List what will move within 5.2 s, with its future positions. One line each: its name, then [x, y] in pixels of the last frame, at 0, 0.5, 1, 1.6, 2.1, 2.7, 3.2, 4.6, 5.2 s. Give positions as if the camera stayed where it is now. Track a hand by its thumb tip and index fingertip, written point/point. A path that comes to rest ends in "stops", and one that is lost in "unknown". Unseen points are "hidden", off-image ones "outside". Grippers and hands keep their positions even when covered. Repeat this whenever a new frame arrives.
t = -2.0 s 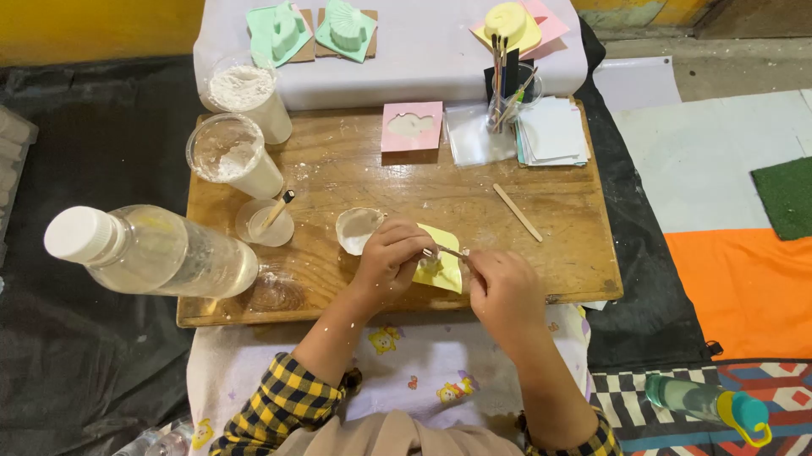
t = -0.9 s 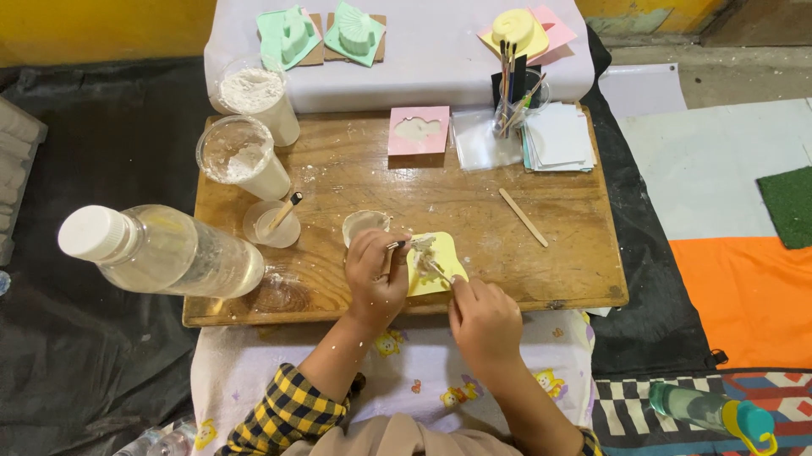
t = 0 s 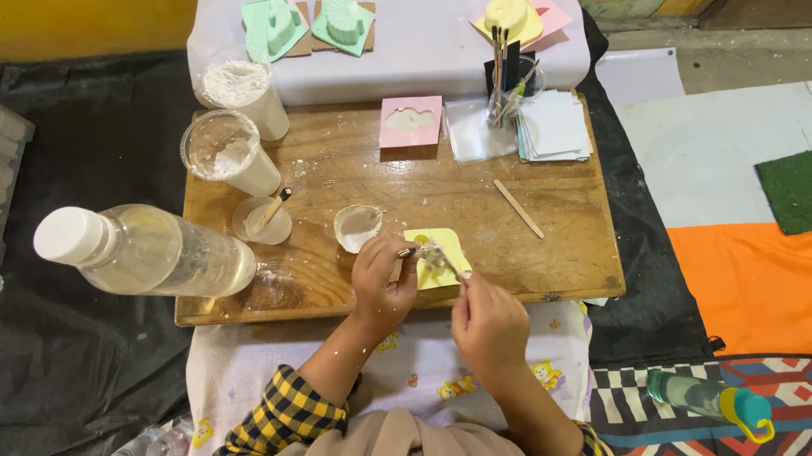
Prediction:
left hand: [415, 249]/[418, 250] [409, 256]/[415, 253] [410, 249]/[408, 247] [415, 244]/[412, 245] [435, 249]/[418, 247] [426, 234]/[413, 237] [436, 233]/[423, 231] [431, 227]/[416, 224] [418, 236]/[406, 242]
right hand: [465, 291]/[467, 284] [457, 298]/[460, 297] [467, 298]/[472, 302] [477, 293]/[482, 300] [465, 295]/[467, 298] [474, 282]/[467, 268] [479, 274]/[463, 260] [477, 275]/[463, 262] [478, 281]/[471, 270]

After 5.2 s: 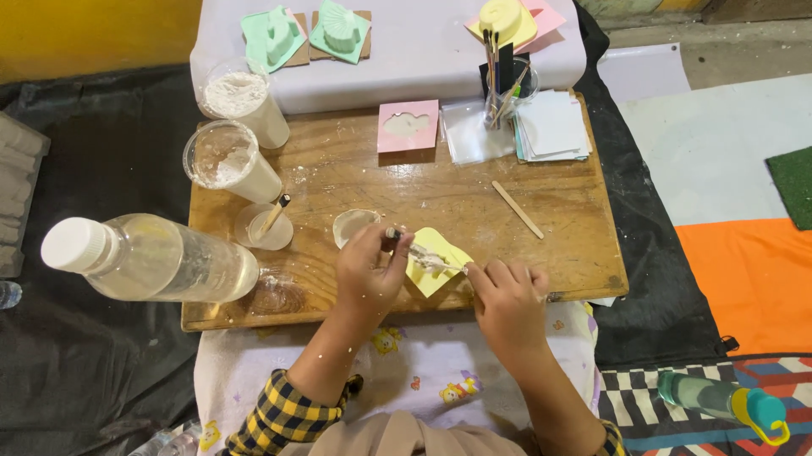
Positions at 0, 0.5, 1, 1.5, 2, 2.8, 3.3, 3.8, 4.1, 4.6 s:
plaster-coated stick with black end: [405, 244] [408, 250] [408, 250] [407, 258] [409, 267] [391, 258] [346, 270] [219, 362] [239, 353] [364, 287]
thin wooden stick: [449, 267] [453, 264] [467, 260] [442, 273] [442, 272] [456, 268] [472, 234] [280, 225] [266, 219] [278, 227]
left hand: [412, 238]/[401, 245] [418, 243]/[406, 247] [415, 244]/[408, 248] [407, 260]/[406, 257] [409, 268]/[411, 271] [389, 257]/[387, 257] [332, 276]/[330, 269] [204, 392]/[201, 387] [245, 383]/[226, 387] [365, 328]/[363, 324]
right hand: [476, 282]/[469, 272] [496, 275]/[479, 269] [494, 280]/[493, 273] [461, 298]/[458, 285] [456, 298]/[455, 282] [476, 277]/[478, 277] [499, 245]/[494, 248] [289, 219]/[307, 229] [267, 222]/[273, 217] [392, 319]/[380, 305]

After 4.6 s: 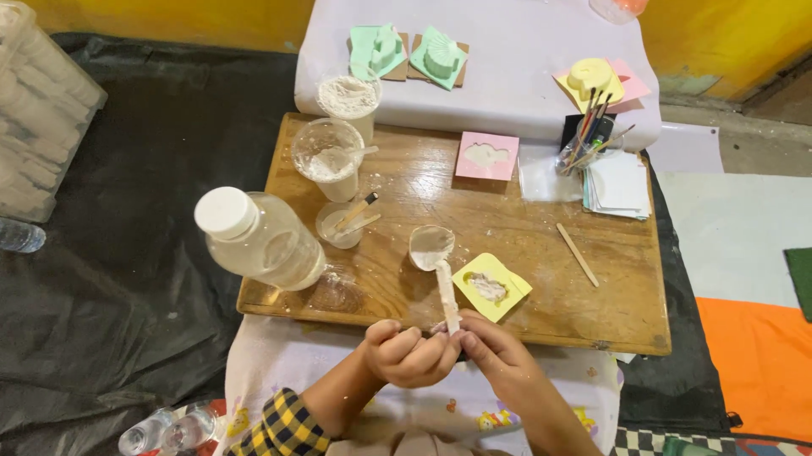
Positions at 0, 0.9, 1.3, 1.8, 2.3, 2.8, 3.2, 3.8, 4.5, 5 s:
small plaster mixing cup: [431, 247] [440, 262] [452, 273] [454, 276] [431, 250] [416, 248] stops
plaster-coated stick with black end: [449, 304] [487, 275] [476, 264] [479, 277] [505, 287] [516, 292] [509, 297] [504, 303] [520, 299] [518, 300]
left hand: [458, 345]/[456, 341] [444, 283]/[429, 243] [466, 292]/[453, 250] [468, 292]/[452, 249] [443, 269]/[424, 236] [446, 278]/[397, 217] [471, 332]/[448, 290] [457, 289]/[455, 278] stops
right hand: [467, 340]/[451, 324] [518, 296]/[520, 304] [513, 269]/[505, 265] [499, 291]/[501, 293] [525, 292]/[524, 308] [534, 318]/[533, 314] [525, 322]/[524, 311] [521, 338]/[518, 324] [553, 329]/[555, 339] [559, 333]/[558, 336]

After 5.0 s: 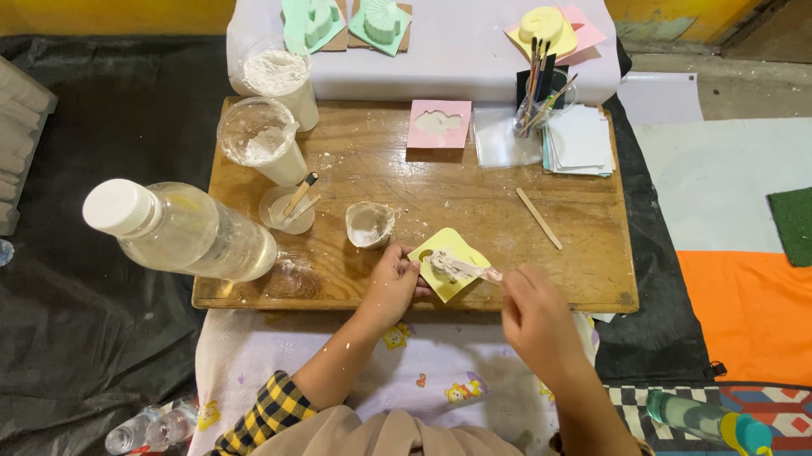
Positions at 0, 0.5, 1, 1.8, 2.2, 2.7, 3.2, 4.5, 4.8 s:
plaster-coated stick with black end: [473, 270] [468, 264] [469, 257] [449, 257] [449, 251] [473, 268] [468, 246] [482, 249] [471, 262]
right hand: [516, 299]/[513, 303] [509, 294]/[507, 297] [501, 282]/[496, 280] [484, 264]/[468, 262] [487, 256]/[470, 255] [512, 278]/[505, 286] [505, 261]/[493, 268] [521, 275]/[505, 273] [505, 292]/[494, 279]

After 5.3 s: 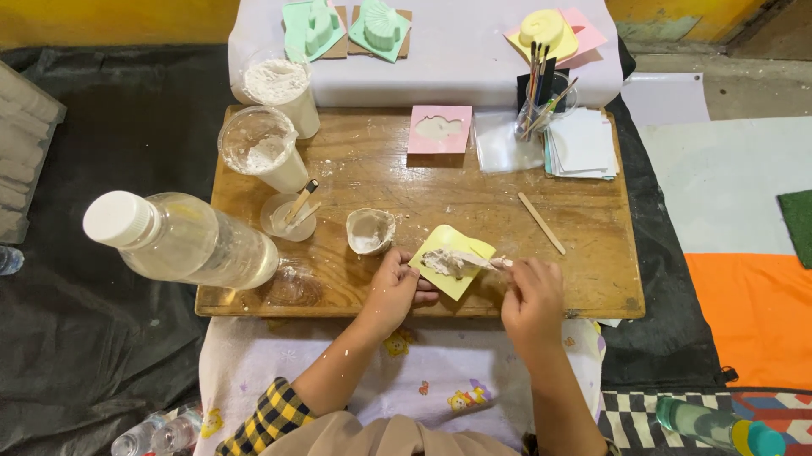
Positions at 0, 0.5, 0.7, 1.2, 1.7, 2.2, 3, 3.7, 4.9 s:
small plaster mixing cup: [370, 231] [370, 231] [370, 231] [370, 231] [389, 246] [386, 255] [378, 263] [382, 268] [397, 264]
plaster-coated stick with black end: [481, 262] [486, 261] [479, 268] [481, 249] [395, 236] [395, 249] [393, 262] [397, 262] [419, 268]
left hand: [413, 270]/[416, 259] [413, 269]/[414, 259] [413, 269]/[413, 258] [383, 278]/[343, 248] [399, 257]/[374, 219] [397, 268]/[375, 235] [397, 260]/[358, 243] [401, 267]/[363, 239] [394, 255]/[375, 234]
right hand: [517, 287]/[507, 282] [528, 286]/[510, 279] [524, 286]/[502, 278] [496, 263]/[495, 260] [411, 248]/[409, 241] [413, 257]/[408, 255] [413, 277]/[408, 276] [428, 274]/[412, 272] [434, 276]/[437, 282]

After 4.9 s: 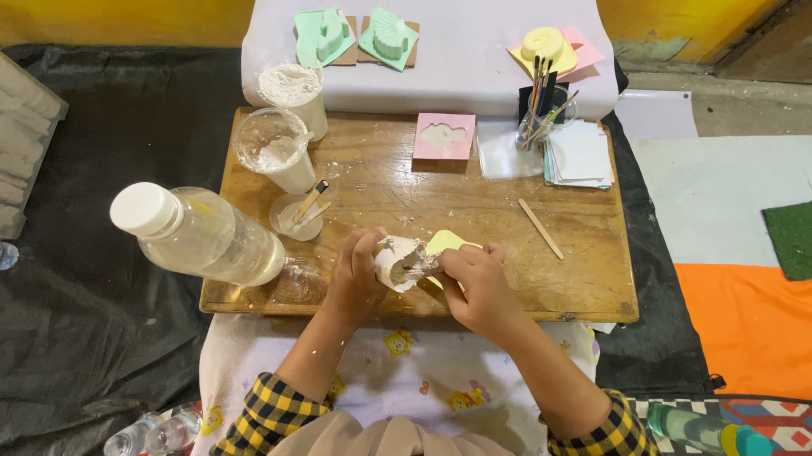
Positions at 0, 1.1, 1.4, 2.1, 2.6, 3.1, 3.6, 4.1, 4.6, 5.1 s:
small plaster mixing cup: [401, 263] [369, 236] stops
plaster-coated stick with black end: [424, 266] [478, 264] [473, 264] [478, 267] [488, 274] [501, 263] [494, 256] [488, 244] [483, 246] [490, 253]
left hand: [399, 254]/[383, 233] [427, 321]/[417, 286] [437, 282]/[419, 257] [432, 271]/[422, 254] [430, 273]/[422, 255] stops
right hand: [439, 274]/[441, 280] [487, 279]/[481, 268] [487, 280]/[477, 269] [503, 287]/[497, 289] [516, 292]/[509, 291] [534, 280]/[525, 280] [526, 269]/[519, 267] [508, 260]/[502, 259] [500, 257]/[497, 255] [509, 264]/[507, 263]

